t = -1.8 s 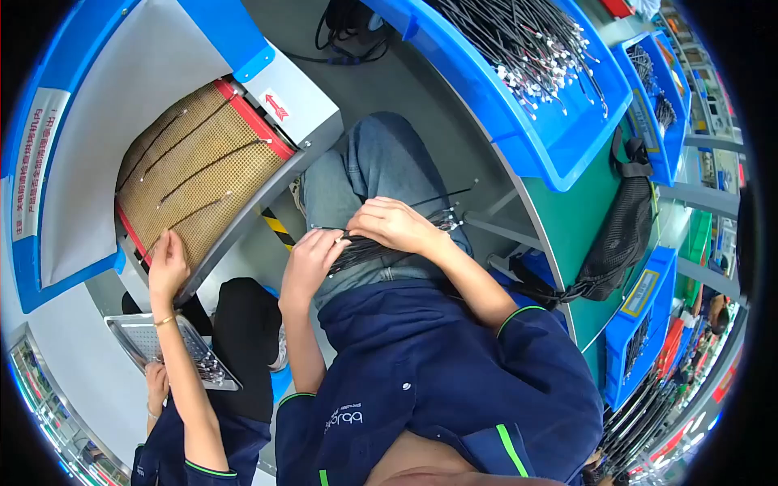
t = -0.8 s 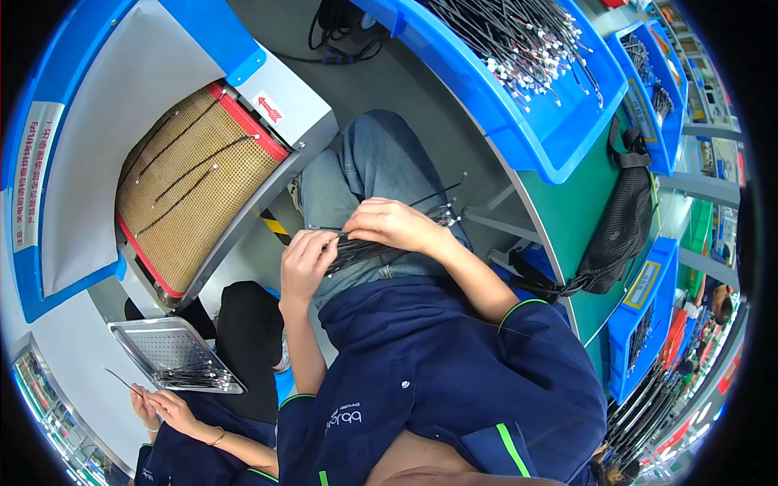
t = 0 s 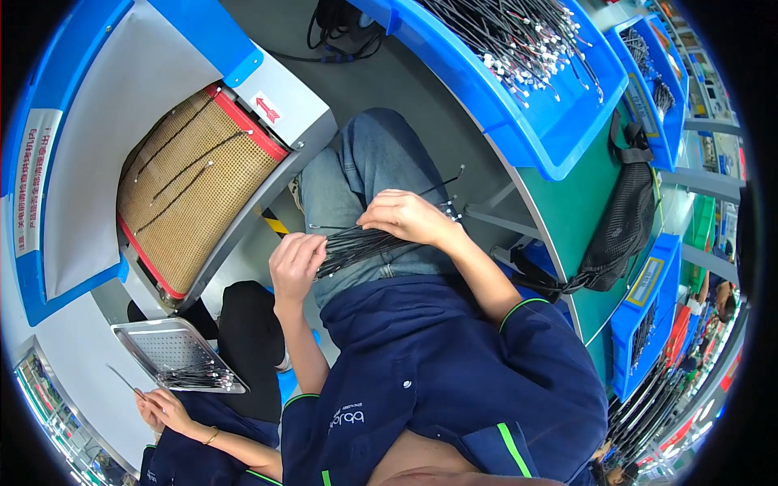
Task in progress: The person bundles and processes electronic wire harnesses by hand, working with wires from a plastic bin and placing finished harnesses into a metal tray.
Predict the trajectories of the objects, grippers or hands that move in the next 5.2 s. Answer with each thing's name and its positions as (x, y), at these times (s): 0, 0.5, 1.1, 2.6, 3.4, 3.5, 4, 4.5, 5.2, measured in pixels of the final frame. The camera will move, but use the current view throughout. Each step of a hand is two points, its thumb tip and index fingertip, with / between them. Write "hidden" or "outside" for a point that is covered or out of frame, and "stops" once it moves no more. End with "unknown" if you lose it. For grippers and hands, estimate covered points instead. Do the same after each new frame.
black wire harness: (387, 213) (386, 216) (384, 215) (342, 209) (326, 223) (326, 224) (306, 215) (224, 188) (197, 167)
left hand: (321, 242)/(319, 238) (323, 242)/(315, 235) (316, 245)/(312, 240) (260, 251)/(256, 246) (247, 262)/(242, 260) (248, 265)/(244, 262) (213, 247)/(208, 244) (138, 246)/(136, 244) (168, 248)/(162, 235)
right hand: (368, 228)/(364, 221) (366, 228)/(362, 219) (369, 233)/(364, 224) (415, 190)/(415, 179) (409, 204)/(409, 198) (406, 207)/(405, 199) (360, 188)/(365, 182) (241, 183)/(240, 175) (323, 239)/(326, 228)

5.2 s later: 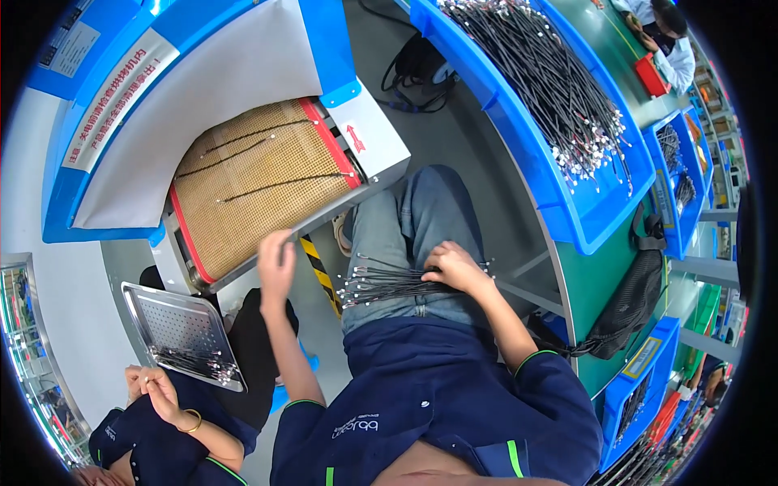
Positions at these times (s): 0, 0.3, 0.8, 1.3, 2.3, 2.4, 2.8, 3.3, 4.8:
black wire harness: hidden hidden (445, 262) (458, 260) (464, 256) (460, 257) (472, 267) (481, 262) (476, 269)
left hand: (288, 244)/(287, 231) (370, 265)/(372, 253) (393, 272)/(392, 269) (388, 272)/(388, 271) (405, 273)/(404, 270) (403, 276)/(400, 273) (440, 275)/(436, 269) (439, 275)/(438, 268) (431, 273)/(434, 269)
right hand: (427, 274)/(430, 266) (438, 277)/(439, 272) (473, 260)/(475, 254) (499, 260)/(498, 252) (489, 258)/(490, 249) (488, 259)/(487, 249) (459, 274)/(454, 267) (454, 277)/(451, 268) (465, 272)/(467, 265)

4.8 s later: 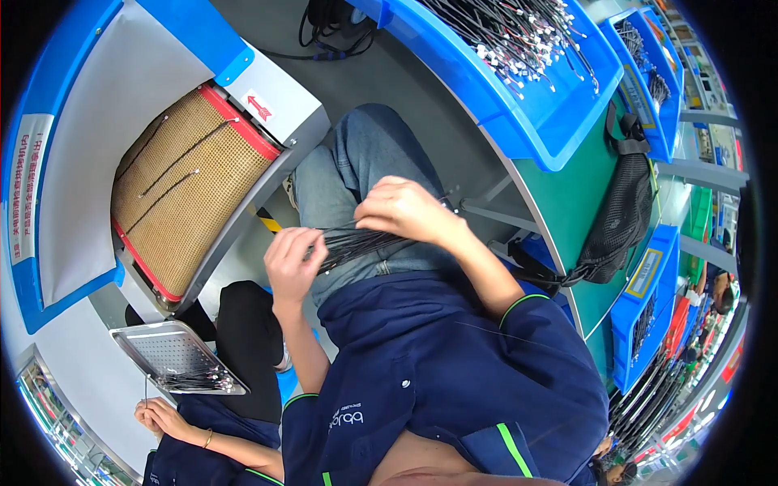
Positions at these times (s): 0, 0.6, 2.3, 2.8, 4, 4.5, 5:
black wire harness: (379, 219) (344, 202) (185, 215) (138, 200) (193, 165) stops
black wire harness: hidden hidden hidden hidden (374, 226) (380, 216) (409, 215)
left hand: (320, 238)/(318, 233) (268, 250)/(263, 248) (158, 255)/(155, 254) (125, 239)/(115, 232) (322, 251)/(320, 240) (311, 246)/(304, 241) (341, 249)/(343, 241)
right hand: (363, 226)/(363, 216) (408, 192)/(404, 182) (257, 187)/(257, 178) (219, 170)/(212, 155) (382, 221)/(387, 215) (385, 217)/(390, 211) (367, 245)/(357, 238)

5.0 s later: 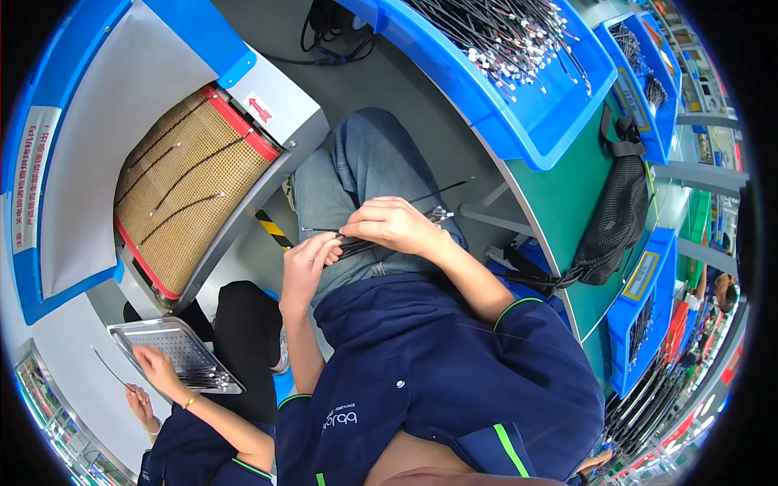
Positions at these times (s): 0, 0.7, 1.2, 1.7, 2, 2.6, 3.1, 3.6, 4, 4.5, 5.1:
black wire harness: (399, 209) (393, 209) (388, 214) (389, 215) (361, 211) (341, 213) (336, 218) (298, 214) (190, 200) (199, 177) (199, 177)
left hand: (334, 241)/(336, 234) (337, 239)/(338, 231) (336, 237)/(332, 231) (335, 238)/(333, 234) (298, 242)/(294, 238) (268, 256)/(263, 252) (261, 261)/(257, 257) (218, 257)/(213, 254) (142, 247)/(139, 246) (178, 253)/(171, 244) (306, 243)/(306, 233)
right hand: (358, 236)/(348, 229) (357, 235)/(353, 226) (353, 239)/(348, 229) (359, 236)/(357, 226) (393, 207)/(393, 199) (419, 192)/(415, 184) (415, 197)/(415, 189) (362, 199)/(367, 191) (233, 182)/(234, 174) (338, 227)/(338, 217) (381, 222)/(384, 216)

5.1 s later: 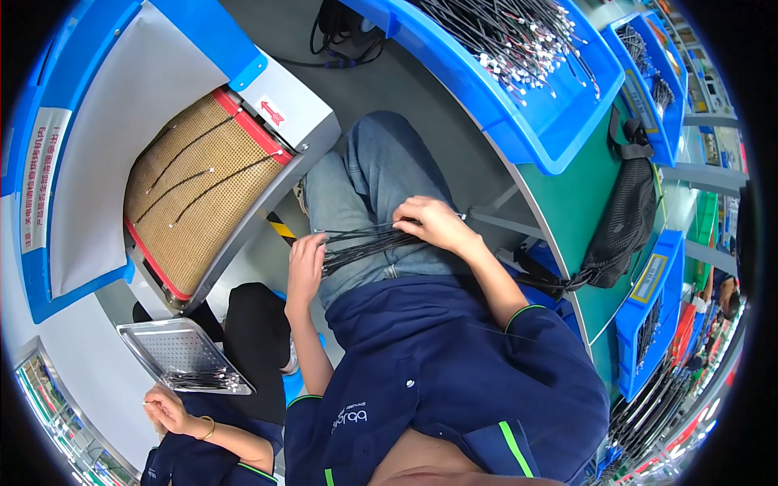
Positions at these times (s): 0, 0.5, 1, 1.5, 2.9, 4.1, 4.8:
black wire harness: (383, 227) (396, 232) (394, 237) (384, 244) (390, 237) (399, 234) (400, 233)
left hand: (322, 247)/(322, 236) (346, 252)/(353, 255) (338, 252)/(338, 251) (330, 270)/(332, 276) (332, 271)/(332, 266) (337, 263)/(335, 259) (334, 259)/(335, 254)
right hand: (397, 226)/(400, 220) (368, 245)/(360, 235) (364, 254)/(358, 245) (355, 264)/(340, 256) (356, 271)/(349, 259) (374, 254)/(370, 243) (373, 252)/(372, 243)

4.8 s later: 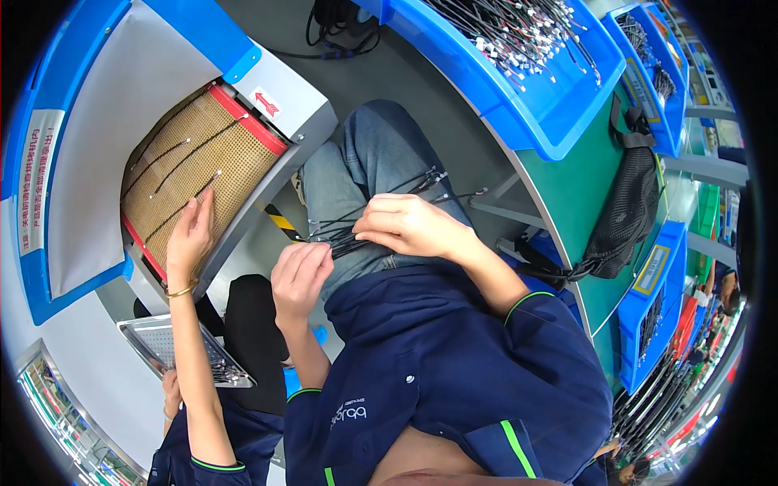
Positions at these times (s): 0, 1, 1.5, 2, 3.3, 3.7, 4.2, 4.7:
black wire harness: (395, 221) (353, 204) (337, 210) (333, 216) (199, 171) stops
black wire harness: hidden hidden hidden hidden hidden (380, 215) (413, 187) (399, 198)
left hand: (324, 248)/(323, 242) (277, 252)/(272, 248) (261, 259)/(256, 256) (255, 263)/(251, 260) (230, 250)/(222, 230) (304, 245)/(306, 244) (336, 237)/(343, 231) (336, 239)/(345, 242)
right hand: (363, 239)/(362, 230) (421, 186)/(419, 175) (424, 182)/(425, 174) (421, 192)/(421, 185) (378, 240)/(380, 230) (403, 203)/(404, 192) (368, 224)/(356, 215) (352, 232)/(340, 223)

